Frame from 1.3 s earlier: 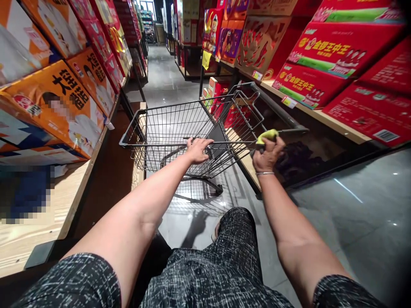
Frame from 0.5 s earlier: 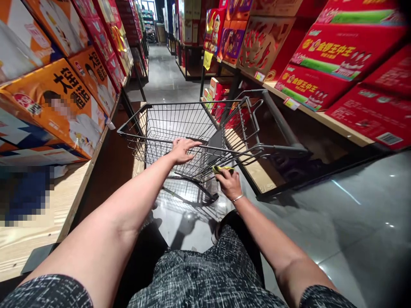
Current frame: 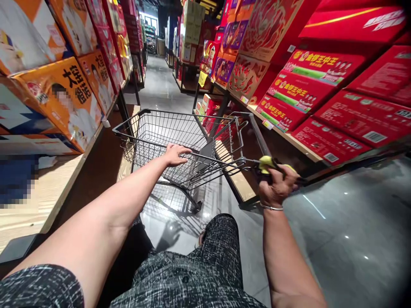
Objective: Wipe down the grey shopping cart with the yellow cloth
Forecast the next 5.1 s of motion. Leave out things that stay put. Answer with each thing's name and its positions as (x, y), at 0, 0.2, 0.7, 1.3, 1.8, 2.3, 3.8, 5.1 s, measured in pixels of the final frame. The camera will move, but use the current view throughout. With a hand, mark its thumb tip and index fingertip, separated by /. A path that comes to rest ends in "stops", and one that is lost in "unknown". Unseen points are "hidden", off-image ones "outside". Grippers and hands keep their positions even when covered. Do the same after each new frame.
grey wire shopping cart: (185, 150) (182, 150) (179, 148) (180, 150) (181, 150) (169, 153) (156, 152) (159, 145)
yellow and grey cloth: (268, 166) (269, 160) (207, 156) (266, 160) (256, 165) (229, 140) hidden (136, 179)
left hand: (188, 160)/(192, 154) (189, 161)/(192, 155) (188, 161)/(193, 154) (192, 162)/(193, 155) (180, 166)/(184, 146) (183, 162)/(187, 152) (163, 160)/(170, 158) (160, 156)/(164, 149)
right hand: (267, 173)/(267, 167) (263, 169)/(265, 161) (207, 163)/(203, 160) (275, 168)/(266, 166) (264, 176)/(256, 173) (232, 150)/(226, 144) (225, 137)/(227, 137) (142, 198)/(131, 187)

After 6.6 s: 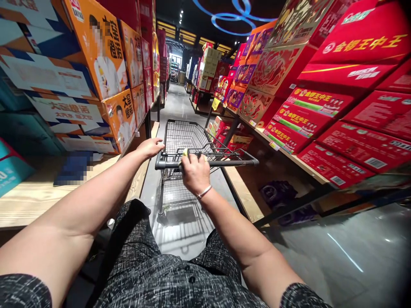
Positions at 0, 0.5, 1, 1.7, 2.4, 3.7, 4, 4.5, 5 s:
grey wire shopping cart: (189, 150) (186, 149) (186, 150) (182, 155) (193, 157) (200, 159) (198, 159) (203, 164) (213, 168)
yellow and grey cloth: (186, 155) (208, 154) (223, 160) (205, 166) (207, 170) (199, 167) (192, 166) (188, 164) (180, 160)
left hand: (165, 146)/(163, 142) (177, 160)/(177, 152) (167, 147)/(164, 149) (192, 159)/(194, 147) (191, 181)/(185, 181) (180, 172)/(170, 167) (169, 163)/(161, 162) (165, 169)/(169, 160) (180, 172)/(175, 165)
right hand: (184, 166)/(181, 159) (210, 163)/(206, 156) (225, 166)/(221, 159) (209, 177)/(205, 166) (207, 179)/(204, 169) (203, 171)/(199, 167) (195, 171)/(191, 165) (186, 163)/(186, 158) (185, 159)/(181, 157)

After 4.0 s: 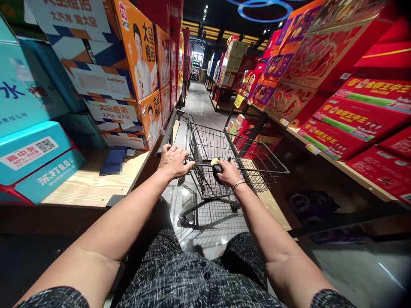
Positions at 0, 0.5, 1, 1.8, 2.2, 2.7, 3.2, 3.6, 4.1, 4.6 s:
grey wire shopping cart: (227, 161) (232, 166) (243, 171) (243, 171) (239, 169) (232, 169) (223, 171) stops
yellow and grey cloth: (216, 166) (213, 164) (206, 160) (211, 169) (219, 149) (214, 166) (193, 134) (199, 175) (218, 131) (215, 168)
left hand: (196, 163)/(187, 161) (191, 168)/(195, 159) (206, 172)/(200, 164) (214, 176)/(210, 170) (197, 160)/(197, 152) (187, 140)/(183, 137) (184, 138)/(183, 130) (186, 135)/(184, 127) (190, 138)/(183, 125) (193, 140)/(186, 124)
right hand: (219, 172)/(215, 166) (212, 163)/(211, 158) (213, 160)/(207, 157) (211, 177)/(214, 155) (219, 159)/(216, 145) (214, 174)/(211, 166) (199, 137)/(193, 129) (202, 174)/(197, 174) (220, 135)/(219, 128) (220, 169)/(215, 168)

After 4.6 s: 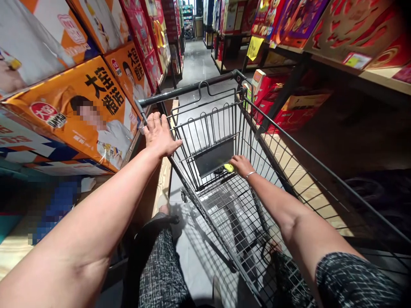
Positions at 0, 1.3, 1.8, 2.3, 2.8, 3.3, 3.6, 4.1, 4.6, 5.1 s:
grey wire shopping cart: (241, 188) (243, 192) (249, 193) (255, 199) (258, 205) (253, 198) (249, 195) (247, 194) (250, 191) (245, 195)
yellow and grey cloth: (229, 167) (252, 109) (239, 171) (219, 183) (199, 194) (208, 201) (239, 185) (283, 135) (238, 192) (210, 187)
left hand: (184, 140)/(166, 114) (188, 140)/(167, 113) (182, 142)/(168, 114) (200, 148)/(191, 135) (202, 173)/(208, 161) (203, 156)/(205, 141) (204, 149)/(207, 131) (201, 139)/(204, 126) (194, 135)/(200, 135) (192, 134)/(197, 132)
right hand: (235, 167)/(228, 165) (260, 114)/(254, 108) (245, 175)/(242, 171) (221, 193)/(221, 184) (202, 204)/(198, 196) (214, 209)/(203, 197) (246, 194)/(237, 185) (284, 147)/(279, 137) (240, 207)/(238, 193) (208, 198)/(206, 181)

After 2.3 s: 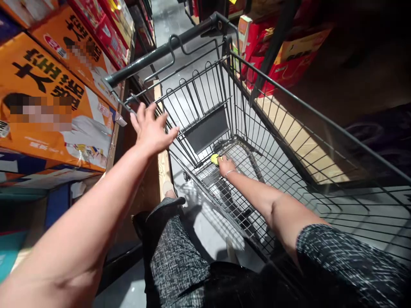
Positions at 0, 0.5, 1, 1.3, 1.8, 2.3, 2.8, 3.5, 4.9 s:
grey wire shopping cart: (247, 167) (249, 172) (245, 167) (241, 164) (240, 163) (243, 160) (239, 165) (234, 158) (224, 148)
yellow and grey cloth: (215, 159) (198, 174) (207, 178) (235, 157) (273, 91) (235, 164) (205, 165) (225, 179) hidden
left hand: (181, 126)/(170, 115) (188, 153)/(193, 139) (185, 134)/(186, 117) (187, 127)/(185, 105) (181, 117)/(182, 101) (171, 113)/(181, 113) (169, 113)/(177, 110) (174, 105)/(178, 102) (192, 133)/(201, 131)
right hand: (219, 168)/(218, 160) (201, 182)/(197, 176) (214, 185)/(202, 175) (243, 164)/(234, 157) (275, 104)/(269, 95) (239, 177)/(236, 165) (204, 176)/(200, 160) (237, 190)/(226, 178) unknown

